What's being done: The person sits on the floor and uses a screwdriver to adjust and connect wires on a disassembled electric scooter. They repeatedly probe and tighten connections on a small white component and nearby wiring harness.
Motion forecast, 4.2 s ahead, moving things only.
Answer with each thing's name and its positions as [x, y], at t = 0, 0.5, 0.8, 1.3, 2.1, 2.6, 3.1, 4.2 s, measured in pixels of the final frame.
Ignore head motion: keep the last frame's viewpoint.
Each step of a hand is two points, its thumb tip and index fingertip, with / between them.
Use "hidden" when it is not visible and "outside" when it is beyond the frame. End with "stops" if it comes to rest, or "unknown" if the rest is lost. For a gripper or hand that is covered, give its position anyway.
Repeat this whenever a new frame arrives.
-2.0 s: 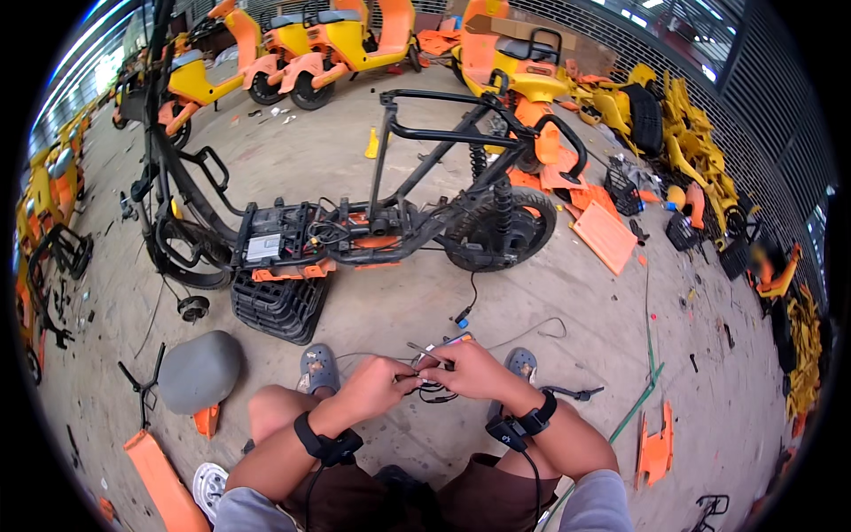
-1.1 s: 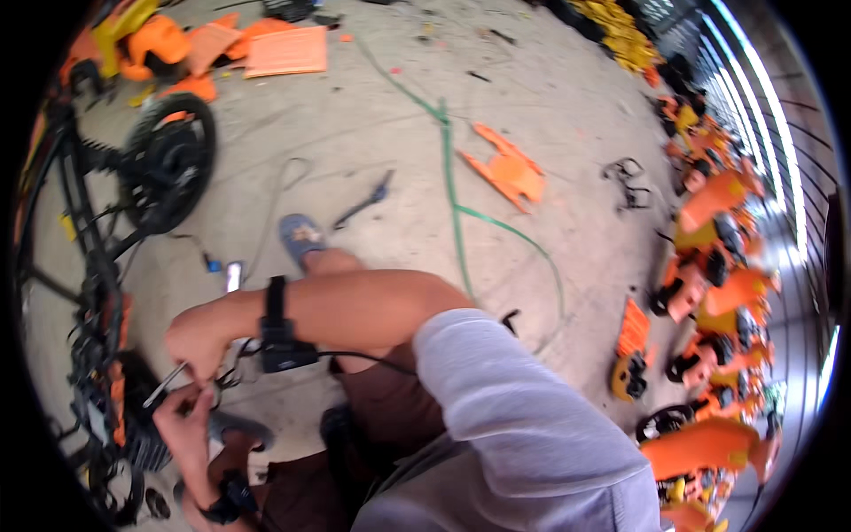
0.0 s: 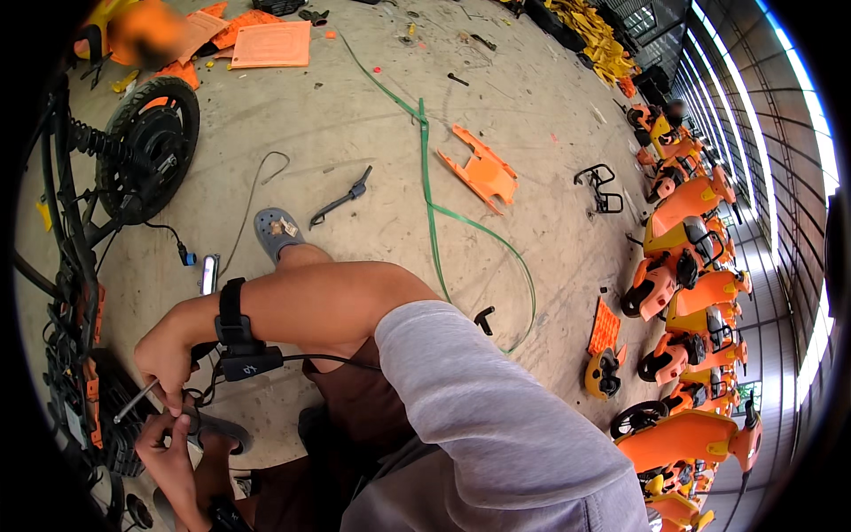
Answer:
black-handled screwdriver: [152, 384] [145, 368] [144, 366] [127, 356] [131, 334] [133, 355] [135, 355] [144, 347]
black wiring harness: [202, 386] [197, 380] [194, 378] [167, 381] [171, 374] [170, 392] [182, 379] [181, 377]
left hand: [179, 417]/[177, 418] [168, 400]/[168, 397] [158, 402]/[156, 393] [131, 405]/[129, 397] [154, 398]/[148, 396] [158, 409]/[151, 411] [165, 398]/[152, 395] [159, 398]/[132, 380]
right hand: [184, 415]/[181, 403] [169, 407]/[163, 386] [164, 407]/[157, 386] [139, 396]/[143, 390] [139, 379]/[148, 372] [144, 398]/[148, 386] [150, 392]/[151, 375] [158, 391]/[165, 377]

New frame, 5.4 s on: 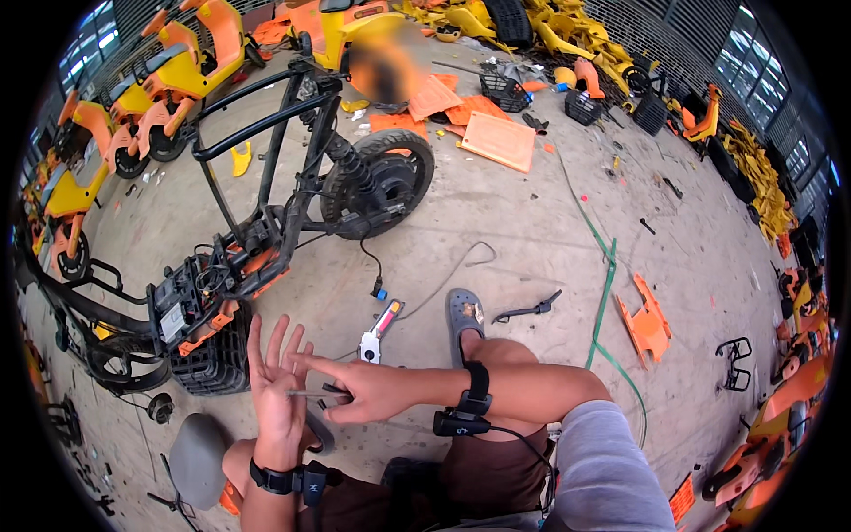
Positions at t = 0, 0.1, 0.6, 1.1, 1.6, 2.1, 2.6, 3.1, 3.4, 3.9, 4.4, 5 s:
black-handled screwdriver: [332, 395] [336, 379] [331, 389] [335, 385] [336, 372] [333, 393] [336, 389] [341, 397] [340, 392] [343, 390] [348, 381] [339, 347]
black wiring harness: [327, 403] [322, 388] [321, 397] [325, 394] [318, 382] [324, 402] [326, 398] [331, 407] [330, 403] [333, 402] [335, 395] [340, 378]
left hand: [300, 383]/[259, 317] [296, 385]/[254, 318] [294, 385]/[252, 324] [298, 386]/[258, 321] [297, 386]/[258, 322] [296, 387]/[255, 324] [298, 383]/[259, 322] [300, 387]/[262, 322] [302, 391]/[264, 325] [305, 391]/[269, 325] [311, 390]/[275, 322] [300, 397]/[282, 333]
right hand: [335, 415]/[296, 349] [327, 402]/[297, 333] [330, 413]/[285, 375] [331, 409]/[288, 370] [326, 396]/[293, 329] [330, 416]/[284, 369] [335, 420]/[292, 363] [342, 425]/[293, 377] [337, 422]/[293, 377] [340, 420]/[296, 379] [341, 413]/[305, 372] [323, 374]/[301, 306]

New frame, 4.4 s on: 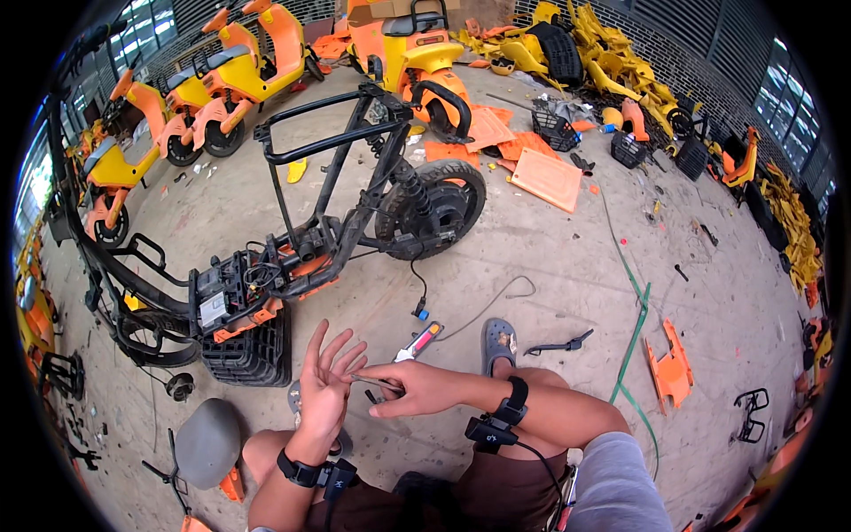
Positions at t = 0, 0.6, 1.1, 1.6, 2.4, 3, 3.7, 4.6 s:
black-handled screwdriver: [390, 386] [388, 353] [385, 395] [385, 388] [382, 377] [383, 395] [394, 344] [392, 391]
black wiring harness: [375, 398] [383, 382] [375, 406] [375, 400] [372, 385] [379, 404] [396, 386] [386, 405]
left hand: [350, 391]/[326, 323] [340, 395]/[333, 334] [347, 391]/[342, 388] [348, 389]/[341, 387] [341, 392]/[335, 388] [350, 381]/[344, 386] [336, 395]/[330, 393] [341, 391]/[336, 387]
right hand: [379, 414]/[349, 373] [368, 376]/[357, 311] [380, 425]/[346, 383] [378, 416]/[344, 360] [370, 407]/[339, 350] [378, 423]/[341, 368] [373, 379]/[357, 327] [384, 424]/[348, 371]

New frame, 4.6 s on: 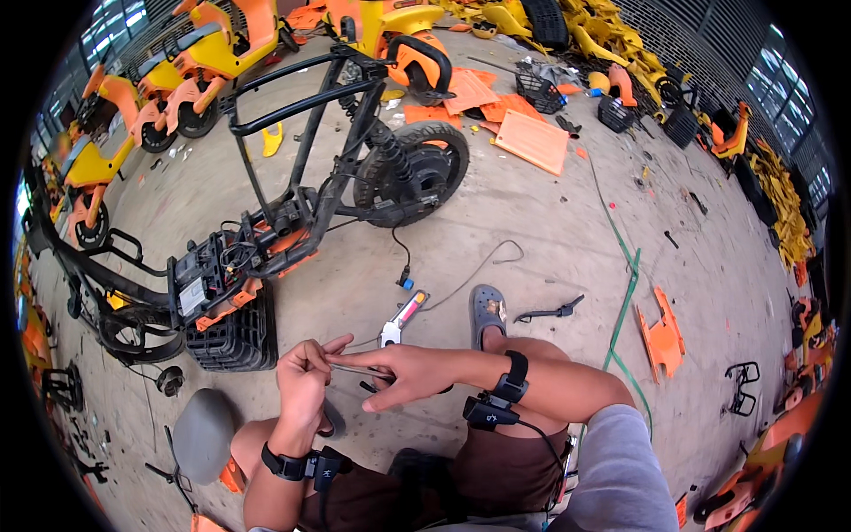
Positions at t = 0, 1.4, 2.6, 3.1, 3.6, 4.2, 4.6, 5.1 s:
black-handled screwdriver: [376, 374] [372, 348] [402, 319] [403, 323] [391, 326] [385, 329] [371, 336] [375, 339]
black wiring harness: [371, 388] [371, 374] [378, 368] [376, 367] [377, 366] [376, 363] [371, 358] [367, 358]
left hand: [325, 375]/[318, 372] [310, 374]/[298, 372] [368, 345]/[374, 342] [359, 339]/[365, 330] [360, 340]/[365, 326] [356, 352]/[359, 334] [350, 358]/[349, 341] [355, 355]/[354, 344]
right hand: [371, 410]/[329, 355] [350, 375]/[326, 339] [389, 338]/[357, 305] [380, 333]/[361, 304] [369, 332]/[360, 318] [367, 337]/[354, 329] [367, 342]/[351, 335] [368, 343]/[358, 340]

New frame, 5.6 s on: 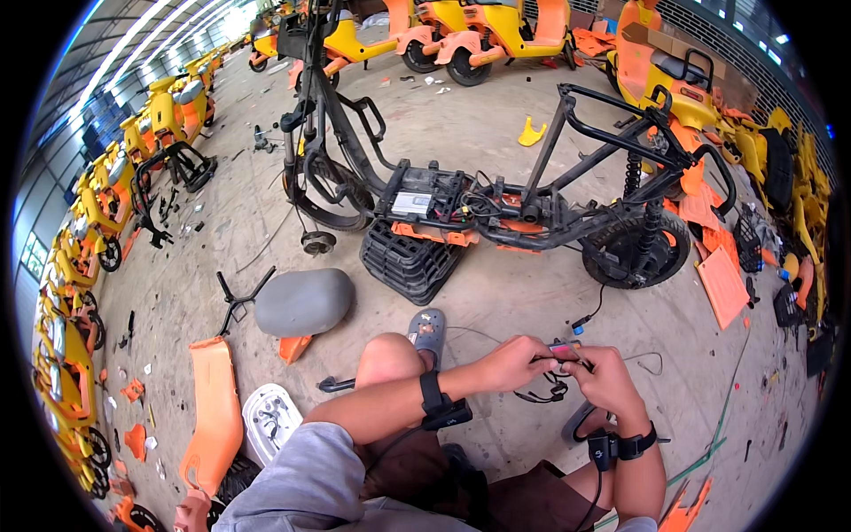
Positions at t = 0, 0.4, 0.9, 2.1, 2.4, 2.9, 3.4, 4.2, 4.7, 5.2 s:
black-handled screwdriver: [574, 360] [577, 370] [584, 371] [588, 364] [590, 363] [569, 358] [561, 355] [569, 337] [541, 323] [638, 333]
black wiring harness: [548, 386] [542, 396] [550, 393] [554, 390] [551, 390] [554, 388] [551, 388] [540, 361] [537, 372] [552, 381]
left hand: [554, 365]/[553, 361] [553, 375]/[545, 374] [555, 380]/[544, 382] [554, 380]/[545, 379] [555, 380]/[550, 377] [544, 370]/[535, 371] [534, 369]/[524, 369] [535, 333]/[529, 336] [515, 343]/[505, 343] [541, 359]/[536, 354]
right hand: [570, 368]/[564, 356] [568, 378]/[564, 367] [566, 377]/[565, 368] [566, 375]/[565, 369] [566, 372]/[563, 369] [551, 360]/[549, 361] [547, 364]/[547, 361] [548, 337]/[544, 336] [527, 343]/[528, 335] [546, 351]/[549, 351]

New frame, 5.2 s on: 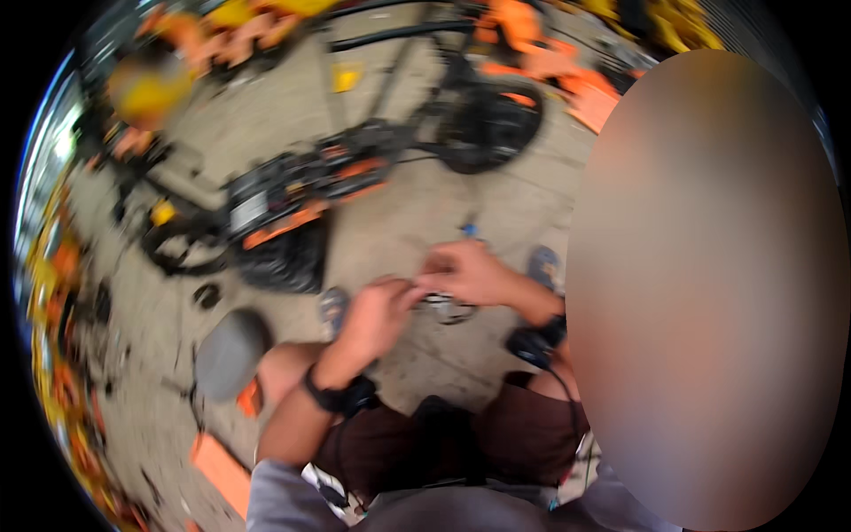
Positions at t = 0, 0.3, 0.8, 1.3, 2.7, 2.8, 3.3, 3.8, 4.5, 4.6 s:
black-handled screwdriver: [506, 209] [573, 180] [627, 403] [623, 506] [544, 244] [496, 232] [416, 225] [438, 212] [477, 229] [473, 224]
black wiring harness: [447, 306] [434, 304] [437, 312] [433, 314] [438, 282] [443, 275] [446, 275] [480, 256] [446, 278] [442, 278]
left hand: [419, 292]/[414, 289] [421, 288]/[417, 289] [412, 296]/[410, 292] [405, 277]/[402, 285] [403, 226]/[400, 239] [407, 221]/[404, 234] [377, 217]/[383, 216] [387, 216]/[398, 210] [438, 242]/[444, 228] [436, 239]/[441, 225]
right hand: [420, 281]/[426, 278] [548, 190]/[550, 189] [587, 516]/[572, 522] [628, 471]/[622, 467] [551, 231]/[528, 213] [485, 226]/[469, 213] [407, 228]/[401, 224] [429, 220]/[432, 217] [450, 237]/[456, 235] [448, 234]/[453, 233]

